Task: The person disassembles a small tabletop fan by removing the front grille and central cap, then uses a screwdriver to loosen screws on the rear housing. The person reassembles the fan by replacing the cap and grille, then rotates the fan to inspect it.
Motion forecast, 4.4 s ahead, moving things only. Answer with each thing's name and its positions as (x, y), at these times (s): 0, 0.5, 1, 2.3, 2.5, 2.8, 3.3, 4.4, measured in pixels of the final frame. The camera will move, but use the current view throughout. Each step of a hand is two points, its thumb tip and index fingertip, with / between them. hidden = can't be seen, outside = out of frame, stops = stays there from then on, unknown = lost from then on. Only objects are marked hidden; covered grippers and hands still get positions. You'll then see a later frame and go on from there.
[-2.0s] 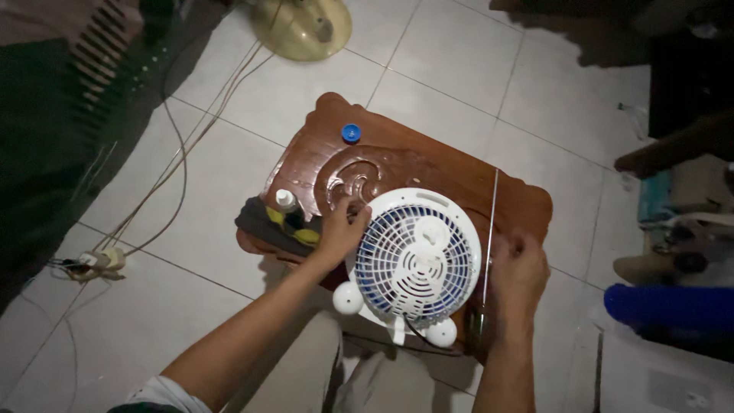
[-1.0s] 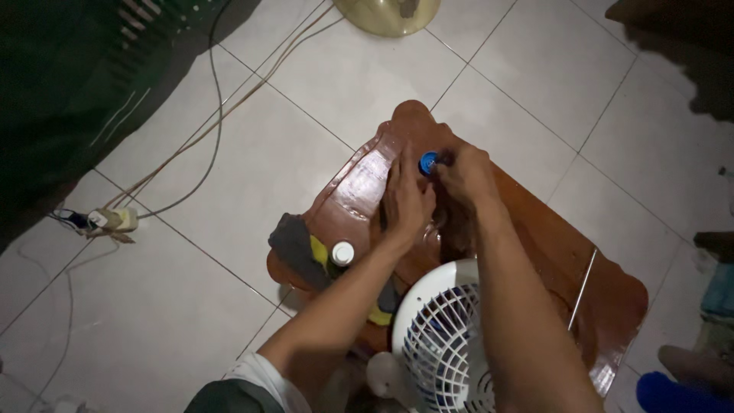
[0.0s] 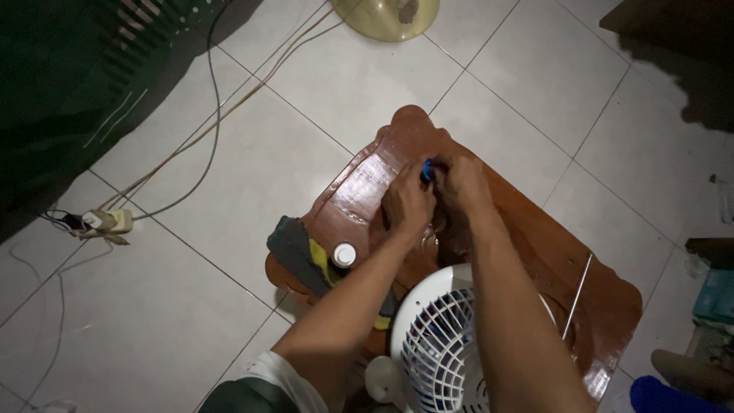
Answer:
blue round fan cap: (427, 171) (426, 174) (426, 173) outside outside outside outside (386, 334)
left hand: (429, 185)/(427, 153) (424, 188)/(426, 154) (423, 185)/(427, 155) outside outside outside outside (395, 364)/(390, 306)
right hand: (439, 169)/(431, 154) (435, 173)/(434, 163) (432, 173)/(432, 164) outside/(488, 388) (507, 410)/(467, 379) (483, 404)/(447, 376) outside/(459, 410) outside/(435, 374)

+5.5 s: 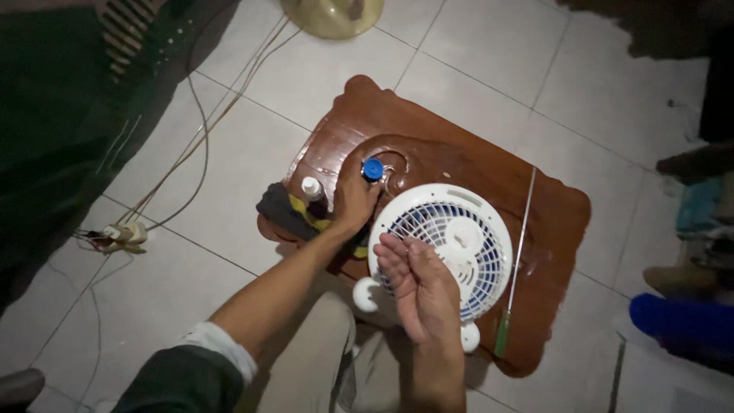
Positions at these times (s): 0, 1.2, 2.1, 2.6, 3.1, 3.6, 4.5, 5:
left hand: (382, 179)/(361, 142) (359, 290)/(363, 286) (357, 272)/(364, 259) (357, 271)/(360, 258) (362, 262)/(362, 250) (379, 235)/(378, 227) (375, 238)/(374, 231) (376, 234)/(372, 233)
right hand: (419, 247)/(404, 243) (377, 290)/(373, 290) (377, 267)/(375, 270) (373, 268)/(370, 269) (375, 267)/(373, 264) (356, 300)/(353, 302) (362, 302)/(358, 301) (362, 303)/(360, 301)

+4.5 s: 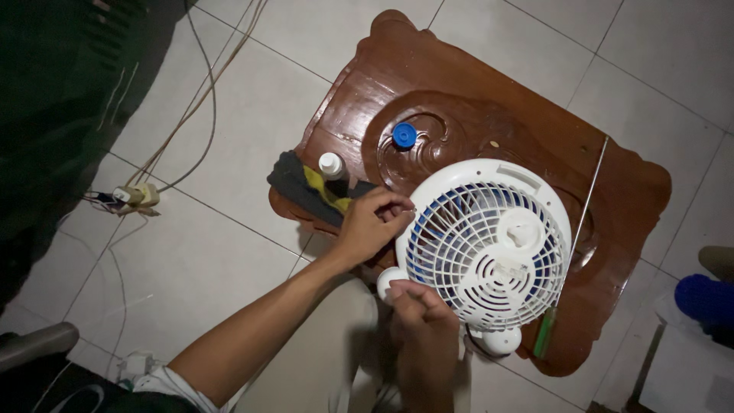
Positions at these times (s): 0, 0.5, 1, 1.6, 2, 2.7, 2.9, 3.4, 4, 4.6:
bunch of small metal screws: hidden hidden (409, 299) (408, 290) (413, 290) (489, 318) stops
left hand: (411, 216)/(410, 206) (412, 210)/(406, 208) (399, 206)/(400, 203) (395, 312)/(395, 293) (403, 302)/(397, 281) (468, 167)/(470, 162) (475, 168)/(478, 162) (477, 169)/(473, 166) (474, 168)/(471, 165) (465, 159)/(466, 156)
right hand: (397, 292)/(392, 288) (396, 292)/(393, 287) (438, 279)/(406, 273) (476, 272)/(413, 235) (458, 273)/(415, 243) (526, 307)/(493, 275) (527, 309)/(495, 276) (523, 311)/(491, 276) stops

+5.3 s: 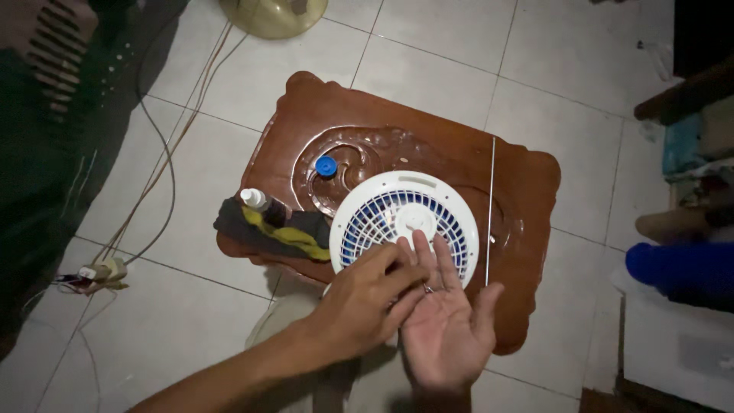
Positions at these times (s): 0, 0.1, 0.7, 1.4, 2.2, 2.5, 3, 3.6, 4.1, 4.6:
bunch of small metal screws: (428, 289) (427, 290) (454, 292) (479, 293) (486, 297) (484, 297) (487, 298) (511, 287) (496, 316) (479, 346)
left hand: (418, 299)/(426, 276) (419, 300)/(424, 280) (426, 314)/(423, 296) (447, 189)/(459, 184) (446, 196)/(457, 193) (447, 200)/(456, 197) (450, 194)/(443, 196) (512, 295)/(521, 281) (486, 336)/(491, 322) (467, 353)/(482, 341)
right hand: (503, 283)/(435, 240) (503, 284)/(435, 240) (496, 287)/(427, 242) (495, 274)/(481, 260) (506, 283)/(490, 267) (505, 283)/(490, 267) (507, 283)/(492, 267) (608, 300)/(522, 242) (530, 325)/(488, 282) (558, 333)/(481, 285)

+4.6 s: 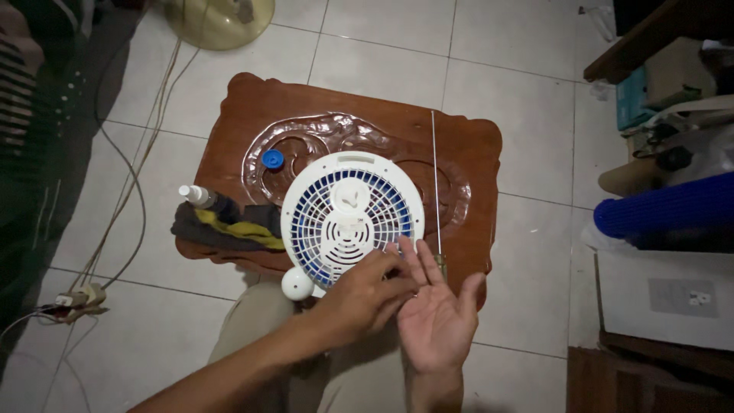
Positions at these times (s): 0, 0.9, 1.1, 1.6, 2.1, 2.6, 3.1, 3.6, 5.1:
long green-handled screwdriver: (438, 206) (438, 206) (438, 206) (438, 206) (438, 206) (438, 206) (438, 206) (490, 266) (525, 291)
left hand: (403, 302)/(414, 288) (398, 284)/(399, 284) (401, 282)/(403, 280) (404, 286)/(406, 245) (399, 285)/(403, 246) (400, 285)/(404, 246) (316, 258)/(307, 232) (352, 279)/(351, 252) (448, 261)/(447, 213)
right hand: (484, 272)/(418, 242) (415, 297)/(411, 286) (417, 289)/(416, 277) (428, 238)/(432, 232) (426, 238)/(429, 231) (425, 239)/(428, 231) (433, 269)/(452, 256) (500, 308)/(520, 294) (555, 339)/(579, 316)

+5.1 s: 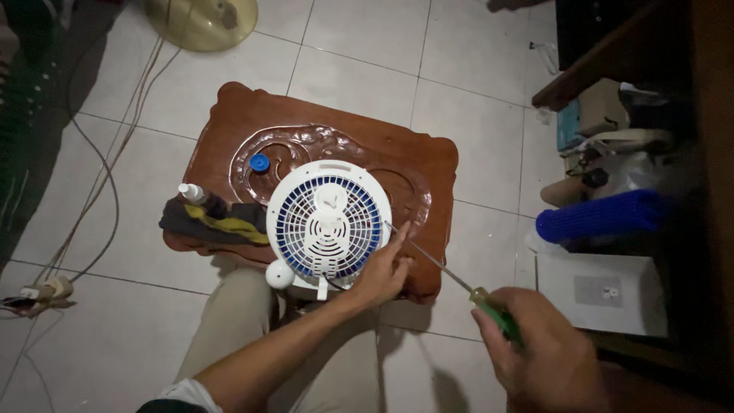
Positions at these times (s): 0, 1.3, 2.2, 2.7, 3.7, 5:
small white tabletop fan: (329, 226) (330, 226) (270, 318) (258, 343) (237, 352) (236, 356)
long green-handled screwdriver: (454, 279) (414, 225) (378, 282) (321, 287) (315, 307) (331, 256)
left hand: (407, 261)/(407, 221) (300, 178)/(314, 193) (207, 304)/(233, 290) (199, 357)/(219, 337) (210, 278)/(230, 285) (231, 277)/(249, 277)
right hand: (477, 316)/(493, 298) (451, 249)/(460, 228) (453, 304)/(456, 266) (370, 308)/(384, 265) (425, 339)/(420, 301) (422, 264)/(424, 242)

